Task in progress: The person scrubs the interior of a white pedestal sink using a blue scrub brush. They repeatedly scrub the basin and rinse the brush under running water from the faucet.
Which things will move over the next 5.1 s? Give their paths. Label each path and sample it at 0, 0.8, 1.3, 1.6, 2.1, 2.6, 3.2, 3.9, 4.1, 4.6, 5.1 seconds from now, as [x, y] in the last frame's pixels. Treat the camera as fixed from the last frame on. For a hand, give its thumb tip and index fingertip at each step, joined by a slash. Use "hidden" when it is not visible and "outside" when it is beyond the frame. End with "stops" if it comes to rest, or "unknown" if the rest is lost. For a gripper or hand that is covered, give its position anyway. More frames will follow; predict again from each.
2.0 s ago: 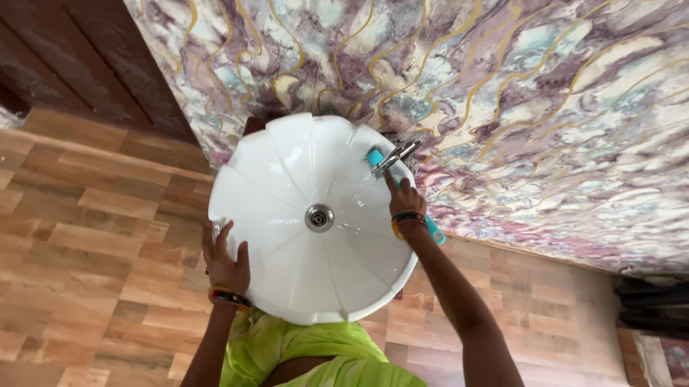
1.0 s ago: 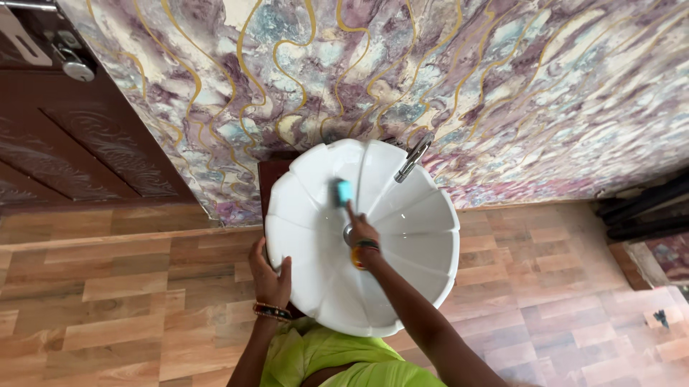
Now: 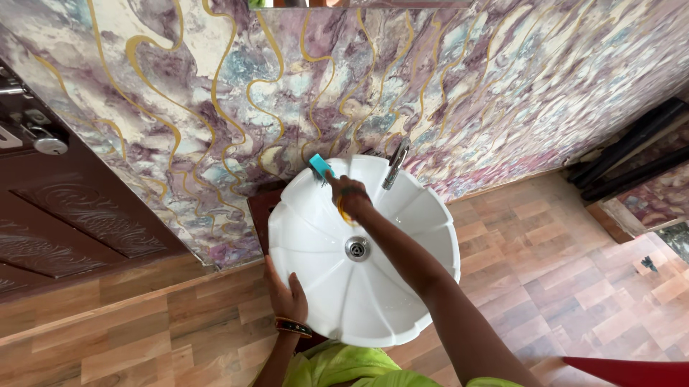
turquoise long-handled scrub brush: [338, 186] [372, 238] [372, 238] [372, 238] [372, 238] [372, 238] [372, 238] [372, 238] [372, 238] [395, 272] [388, 262]
right hand: [337, 190]/[327, 169] [389, 185]/[383, 177] [370, 175]/[361, 164] [388, 192]/[389, 191] [364, 170]/[355, 163] [368, 190]/[366, 186] [418, 173]/[401, 162] [354, 230]/[364, 225] [381, 268]/[393, 246] [398, 294]/[407, 285] [394, 284]/[391, 265]

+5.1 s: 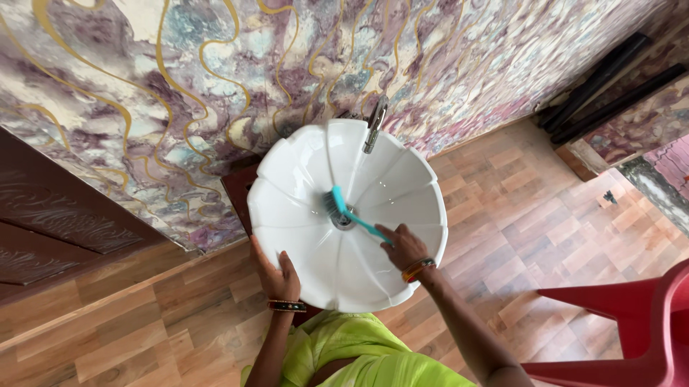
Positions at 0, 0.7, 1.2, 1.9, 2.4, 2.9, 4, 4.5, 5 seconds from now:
turquoise long-handled scrub brush: [371, 229] [356, 150] [359, 126] [346, 145] [317, 177] [328, 163] [368, 158] [383, 153] [350, 186]
left hand: [282, 253]/[250, 236] [284, 249]/[253, 231] [282, 251]/[250, 233] [276, 223]/[265, 193] [278, 223]/[278, 198] [277, 224]/[281, 202] [281, 224]/[288, 209] stops
right hand: [382, 245]/[377, 227] [353, 196]/[350, 176] [347, 197]/[348, 173] [348, 194]/[362, 173] [326, 220]/[339, 197] [342, 205]/[350, 183] [380, 213]/[388, 197] [390, 206]/[400, 190] [355, 242]/[365, 226]

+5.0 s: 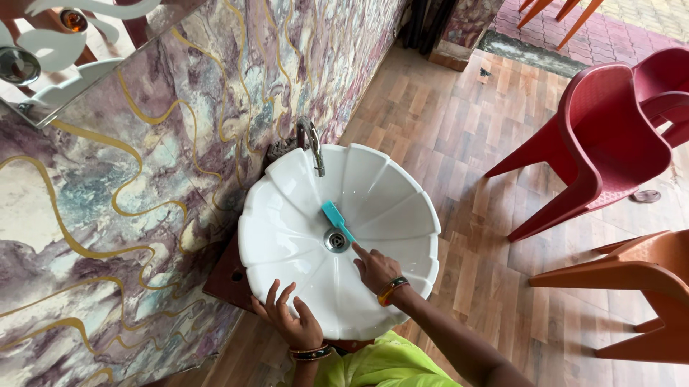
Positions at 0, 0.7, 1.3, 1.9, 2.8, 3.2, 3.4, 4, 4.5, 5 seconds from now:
turquoise long-handled scrub brush: [355, 243] [361, 210] [330, 200] [295, 208] [358, 250] [318, 270] [351, 240] [346, 275] [367, 277] [330, 253]
left hand: [296, 299]/[294, 284] [293, 298]/[289, 285] [291, 307]/[287, 294] [290, 314]/[271, 301] [295, 317]/[270, 322] [295, 321]/[270, 323] [296, 322]/[272, 324] [295, 336]/[274, 325] [294, 327]/[273, 323] [299, 326]/[275, 326]
right hand: [358, 259]/[355, 241] [370, 228]/[362, 211] [346, 215]/[334, 201] [314, 223]/[300, 207] [374, 248]/[355, 249] [343, 270]/[320, 268] [371, 238]/[351, 238] [365, 260]/[349, 265] [380, 261]/[365, 269] [350, 252]/[332, 252]

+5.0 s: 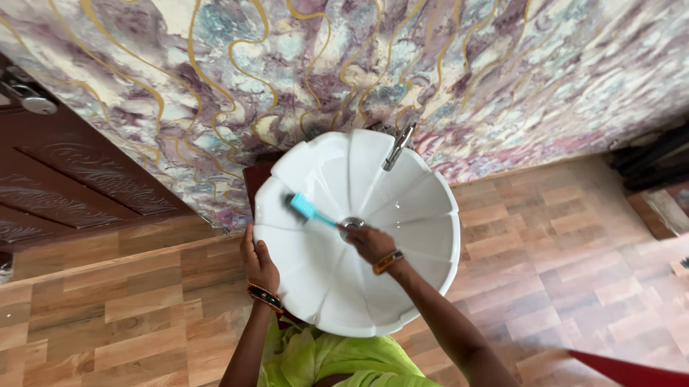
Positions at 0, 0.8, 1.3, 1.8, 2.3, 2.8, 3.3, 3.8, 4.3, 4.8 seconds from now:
turquoise long-handled scrub brush: [336, 225] [347, 183] [351, 227] [408, 215] [369, 238] [354, 216] [382, 228] [367, 233] [391, 226] [412, 208]
left hand: [260, 240]/[250, 225] [277, 246]/[286, 229] [288, 225]/[293, 209] [290, 231]/[299, 222] [291, 230]/[300, 232] [292, 226]/[301, 230] [291, 223]/[300, 225] [285, 222]/[293, 224] [279, 217]/[288, 218] [273, 216]/[280, 216]
right hand: [349, 240]/[338, 226] [346, 201]/[349, 183] [348, 242]/[354, 222] [399, 228]/[410, 211] [357, 251]/[372, 234] [349, 227]/[361, 208] [378, 233]/[389, 216] [364, 253]/[370, 231] [378, 211]/[367, 189] [393, 192]/[384, 178]

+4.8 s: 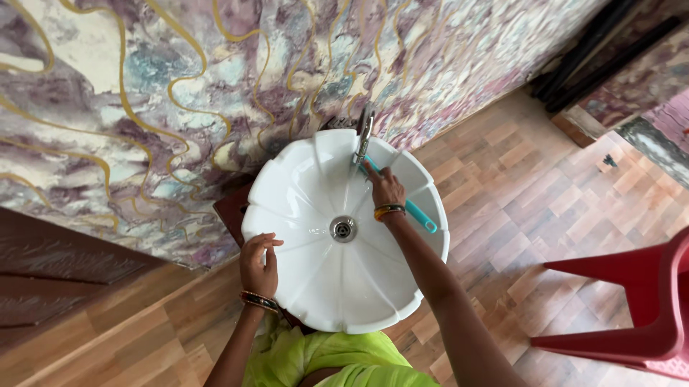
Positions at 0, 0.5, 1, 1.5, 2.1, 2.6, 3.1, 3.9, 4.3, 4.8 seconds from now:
turquoise long-handled scrub brush: [396, 193] [381, 220] [327, 241] [339, 262] [377, 225] [415, 228] [403, 266] [420, 184] [400, 163] [386, 230]
left hand: [270, 246]/[277, 244] [265, 245]/[266, 235] [239, 281]/[255, 250] [241, 305]/[262, 262] [302, 323]/[279, 302] [305, 323]/[282, 303] [313, 306]/[286, 298] [316, 298]/[303, 283] [322, 296]/[313, 283] [328, 310]/[316, 297]
right hand: [373, 185]/[361, 174] [359, 214]/[342, 202] [304, 257]/[285, 245] [323, 291]/[308, 290] [348, 237]/[332, 231] [391, 252]/[376, 254] [383, 295]/[366, 293] [402, 205]/[387, 206] [383, 172]/[364, 171] [371, 243]/[349, 248]

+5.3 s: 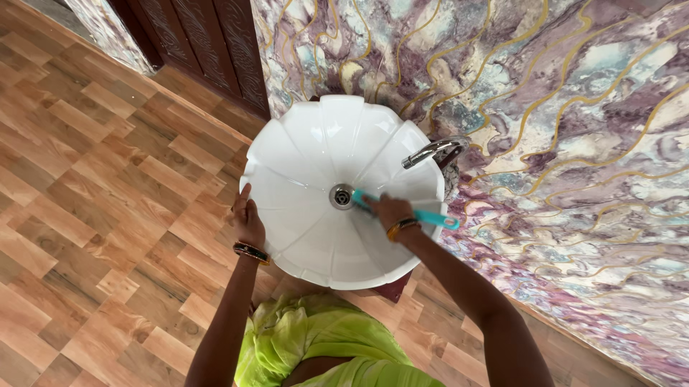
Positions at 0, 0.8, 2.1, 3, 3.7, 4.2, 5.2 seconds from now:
turquoise long-handled scrub brush: [405, 212] [374, 208] [445, 207] [348, 258] [362, 247] [371, 236] [407, 238]
left hand: [250, 202]/[249, 186] [254, 204]/[258, 190] [264, 206]/[257, 189] [257, 201]/[248, 190] [369, 262]/[361, 232] [370, 237]/[361, 218] [365, 246]/[346, 229]
right hand: [382, 208]/[366, 196] [357, 200]/[336, 189] [453, 205]/[439, 198] [365, 270]/[348, 256] [380, 258]/[360, 238] [393, 233]/[383, 236] [413, 241]/[418, 251]

